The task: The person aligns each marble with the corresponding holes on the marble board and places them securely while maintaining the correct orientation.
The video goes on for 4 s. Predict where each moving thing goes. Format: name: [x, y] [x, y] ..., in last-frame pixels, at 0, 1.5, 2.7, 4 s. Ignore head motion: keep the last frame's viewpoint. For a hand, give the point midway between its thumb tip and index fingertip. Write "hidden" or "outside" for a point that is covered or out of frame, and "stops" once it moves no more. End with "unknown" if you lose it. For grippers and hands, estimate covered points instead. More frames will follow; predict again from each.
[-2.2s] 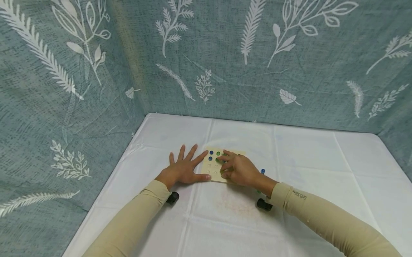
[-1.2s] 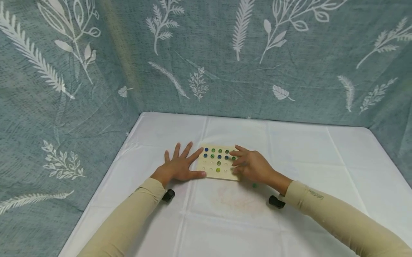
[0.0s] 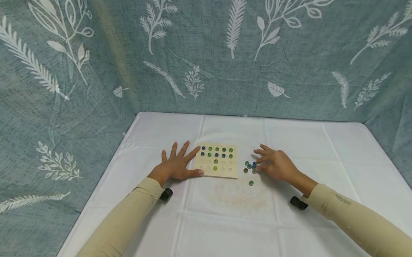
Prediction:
right hand: [247, 165] [243, 170] [244, 163] [235, 161]

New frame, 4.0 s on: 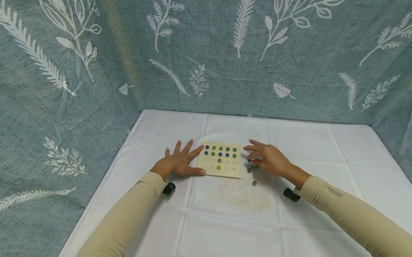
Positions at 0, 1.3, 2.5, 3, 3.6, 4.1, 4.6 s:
dark blue glass marble: [250, 161] hidden [229, 161] [225, 162] [220, 163] [217, 163] [214, 164]
right hand: [239, 161] [228, 161] [219, 161] [216, 162] [211, 163] [207, 164] [205, 164]

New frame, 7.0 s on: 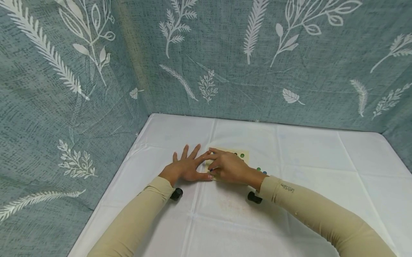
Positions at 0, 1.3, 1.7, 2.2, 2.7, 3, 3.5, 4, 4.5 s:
right hand: [201, 172] [201, 173] [209, 168] [230, 166] [247, 168] [254, 169] [257, 169] [256, 170] [254, 172]

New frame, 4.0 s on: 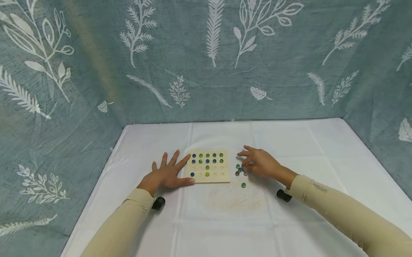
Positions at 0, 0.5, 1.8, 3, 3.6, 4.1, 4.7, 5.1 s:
teal glass marble: [245, 169] [242, 169] [239, 167] [232, 166] [229, 167] [225, 167] [222, 167] [220, 168]
right hand: [234, 167] [233, 169] [229, 166] [223, 164] [219, 165] [216, 166] [213, 167] [211, 167]

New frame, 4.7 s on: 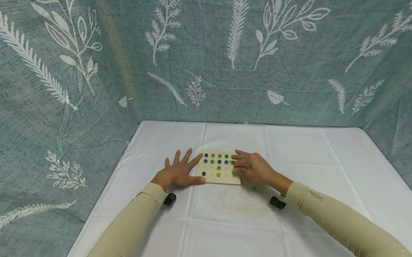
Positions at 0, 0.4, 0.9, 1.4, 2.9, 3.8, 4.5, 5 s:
teal glass marble: [234, 169] [232, 170] [229, 172] [226, 174] stops
right hand: [225, 168] [224, 168] [220, 170] [216, 173] [230, 170] [242, 172] stops

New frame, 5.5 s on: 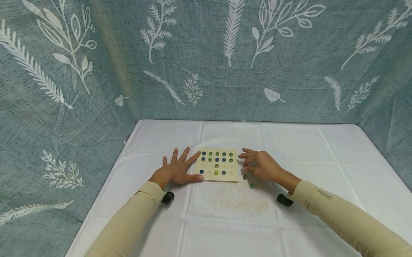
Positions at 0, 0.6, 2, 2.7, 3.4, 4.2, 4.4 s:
green glass marble: [243, 168] [238, 167] [224, 166] [218, 166] [217, 166] [221, 166] [222, 166]
right hand: [233, 167] [228, 165] [214, 165] [209, 164] [208, 165] [212, 165] [212, 165]

